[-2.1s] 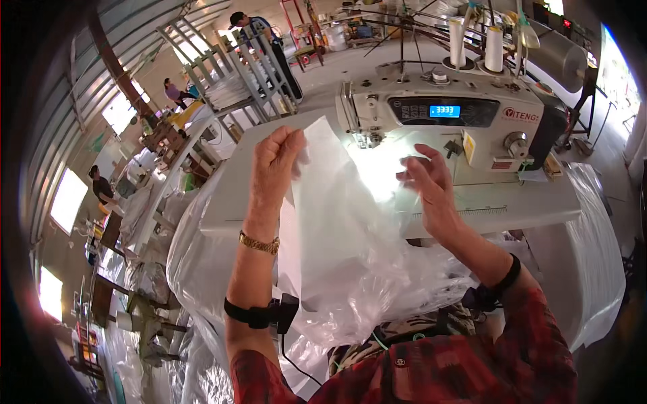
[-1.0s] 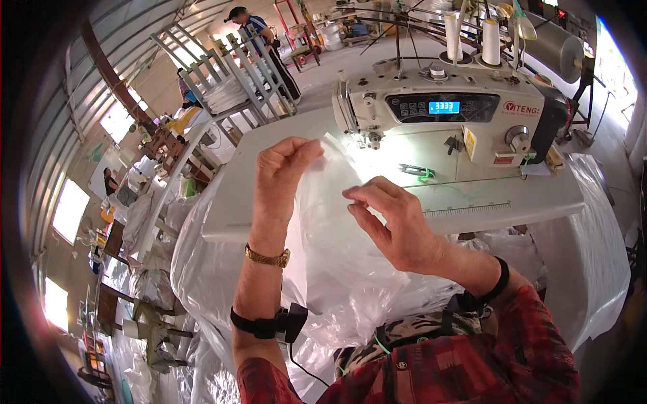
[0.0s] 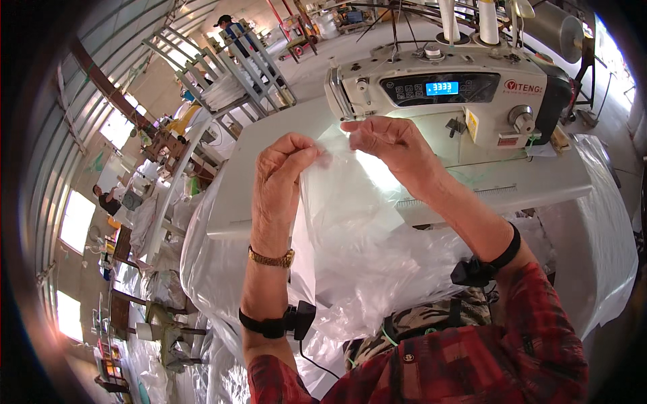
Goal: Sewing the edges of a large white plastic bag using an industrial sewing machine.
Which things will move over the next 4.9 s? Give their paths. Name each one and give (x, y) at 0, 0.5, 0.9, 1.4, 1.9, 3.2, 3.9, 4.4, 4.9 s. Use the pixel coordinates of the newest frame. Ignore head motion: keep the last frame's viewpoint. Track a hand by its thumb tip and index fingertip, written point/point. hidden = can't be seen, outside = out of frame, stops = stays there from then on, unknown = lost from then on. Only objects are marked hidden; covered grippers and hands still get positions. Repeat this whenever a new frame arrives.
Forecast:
large white plastic bag: (364, 247) (354, 253) (342, 253) (338, 248) (339, 255) (355, 269) (354, 270) (353, 272) (365, 272)
left hand: (309, 150)/(317, 153) (302, 151)/(309, 153) (289, 161)/(296, 169) (300, 168)/(279, 132) (308, 157)/(305, 173) (313, 148)/(319, 162) (326, 158)/(327, 175) (322, 158)/(329, 173) (328, 153)/(342, 174)
right hand: (351, 134)/(354, 144) (342, 152)/(342, 164) (340, 140)/(341, 156) (333, 144)/(350, 155) (318, 164)/(339, 170) (335, 179)/(345, 187) (346, 185)/(359, 189) (352, 205)/(345, 170) (367, 213)/(347, 178)

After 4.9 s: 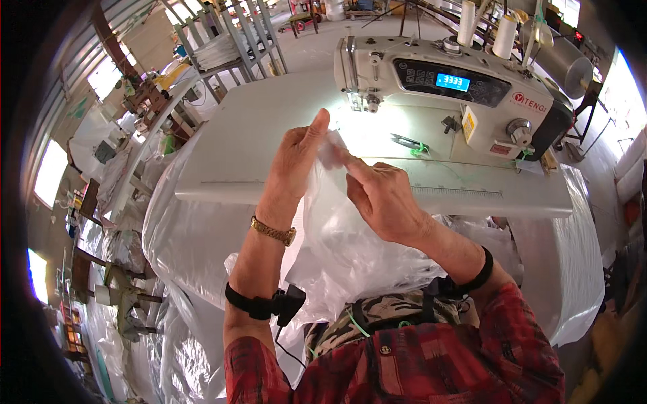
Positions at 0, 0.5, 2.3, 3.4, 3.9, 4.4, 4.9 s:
large white plastic bag: (344, 252) (357, 245) (351, 226) (336, 238) (345, 236) (341, 228) (330, 236)
left hand: (326, 118)/(335, 144) (356, 134)/(350, 143) (363, 165)/(359, 145) (349, 168)/(351, 152) (353, 161)/(341, 151) (355, 154)/(335, 146) (308, 295)/(280, 269)
right hand: (354, 190)/(342, 149) (374, 170)/(376, 159) (366, 153)/(364, 144) (366, 158)/(369, 153) (368, 153)/(373, 151) (370, 147)/(374, 147) (372, 139)/(374, 126)

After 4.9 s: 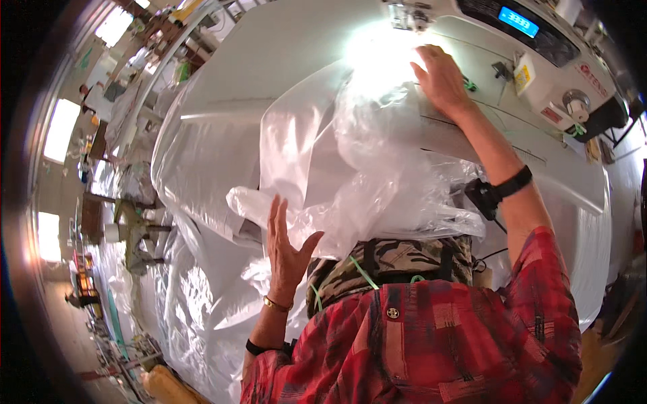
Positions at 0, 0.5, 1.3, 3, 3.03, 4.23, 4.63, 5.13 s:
large white plastic bag: (349, 167) (333, 188) (299, 231) (308, 211) (308, 211) (308, 182) (298, 179) (301, 169)
left hand: (316, 232)/(287, 200) (323, 245)/(314, 230) (181, 232)/(174, 218) (267, 248)/(264, 246) (266, 248)/(263, 247) (282, 150)/(279, 121) (221, 181)/(220, 179) (315, 258)/(304, 249)
right hand: (411, 64)/(415, 51) (386, 232)/(402, 202) (371, 291)/(386, 275) (336, 302)/(354, 287) (338, 303)/(356, 287) (302, 344)/(293, 327) (354, 248)/(345, 232) (345, 198)/(351, 191)

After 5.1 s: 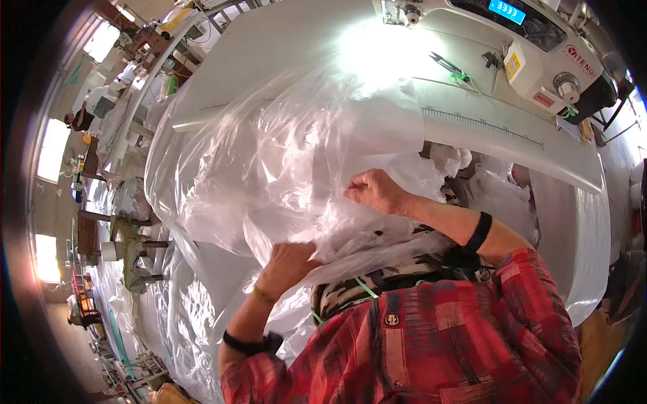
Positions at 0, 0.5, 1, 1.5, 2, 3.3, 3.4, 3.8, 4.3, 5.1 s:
large white plastic bag: (298, 172) (300, 199) (300, 179) (313, 156) (303, 183) (316, 193) (315, 192) (322, 168) (288, 162) (304, 165)
left hand: (319, 262)/(307, 253) (247, 288)/(245, 288) (357, 184)/(354, 173) (345, 179)/(340, 165) (359, 209)/(341, 183) (373, 243)/(373, 240) (370, 247)/(368, 244) (301, 222)/(302, 217) (320, 249)/(326, 241) (339, 261)/(349, 226)
right hand: (346, 197)/(350, 191) (354, 248)/(360, 244) (354, 216)/(353, 216) (334, 185)/(339, 187) (364, 252)/(356, 245) (384, 296)/(383, 287) (380, 302)/(376, 292) (360, 194)/(363, 186) (299, 243)/(292, 229) (382, 80)/(382, 80)

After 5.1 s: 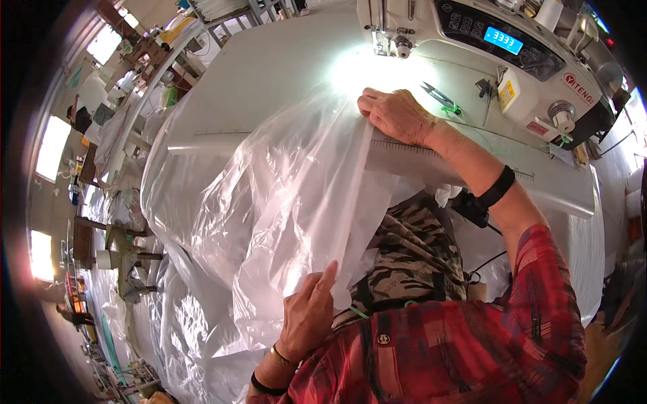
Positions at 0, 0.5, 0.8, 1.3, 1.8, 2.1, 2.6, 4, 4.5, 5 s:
large white plastic bag: (293, 202) (309, 182) (307, 164) (307, 136) (319, 150) (310, 178) (316, 172) (261, 164) (268, 170) (272, 174)
left hand: (326, 293)/(336, 263) (348, 273)/(359, 256) (349, 234)/(357, 222) (368, 149)/(364, 152) (364, 204)/(331, 152) (314, 285)/(265, 259) (257, 235)/(237, 226) (224, 257)/(226, 234) (203, 163)/(201, 144) (335, 264)/(323, 209)
right hand: (373, 112)/(373, 113) (372, 118)/(382, 103) (371, 119)/(386, 109) (373, 117)/(384, 108) (388, 86)/(403, 66) (424, 193)/(410, 164) (388, 251)/(382, 243) (320, 246)/(327, 229) (303, 195)/(307, 200) (305, 314)/(308, 297)

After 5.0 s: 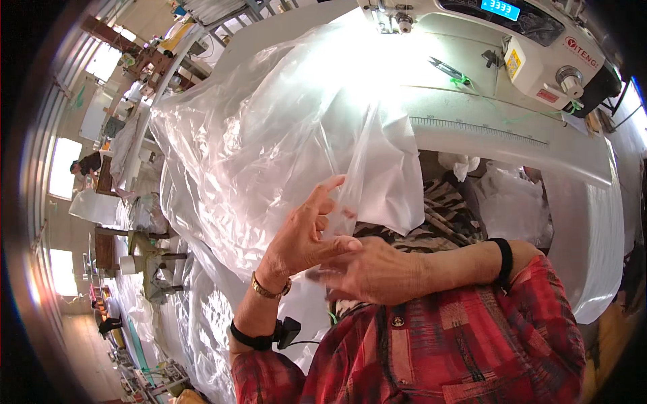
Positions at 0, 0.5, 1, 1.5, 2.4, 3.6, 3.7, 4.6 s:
large white plastic bag: (288, 157) (288, 168) (292, 172) (289, 168) (296, 190) (279, 170) (280, 172) (286, 168)
left hand: (357, 240)/(342, 187) (344, 212)/(349, 225) (327, 211)/(332, 220) (352, 214)/(358, 215) (384, 240)/(383, 242) (352, 256)/(358, 242) (354, 256)/(359, 242) (352, 252)/(359, 218)
right hand: (329, 293)/(332, 276) (355, 213)/(354, 213) (357, 219)/(356, 227) (401, 191)/(403, 186) (385, 290)/(378, 281) (320, 278)/(316, 271) (338, 269)/(335, 261) (374, 126)/(373, 99)

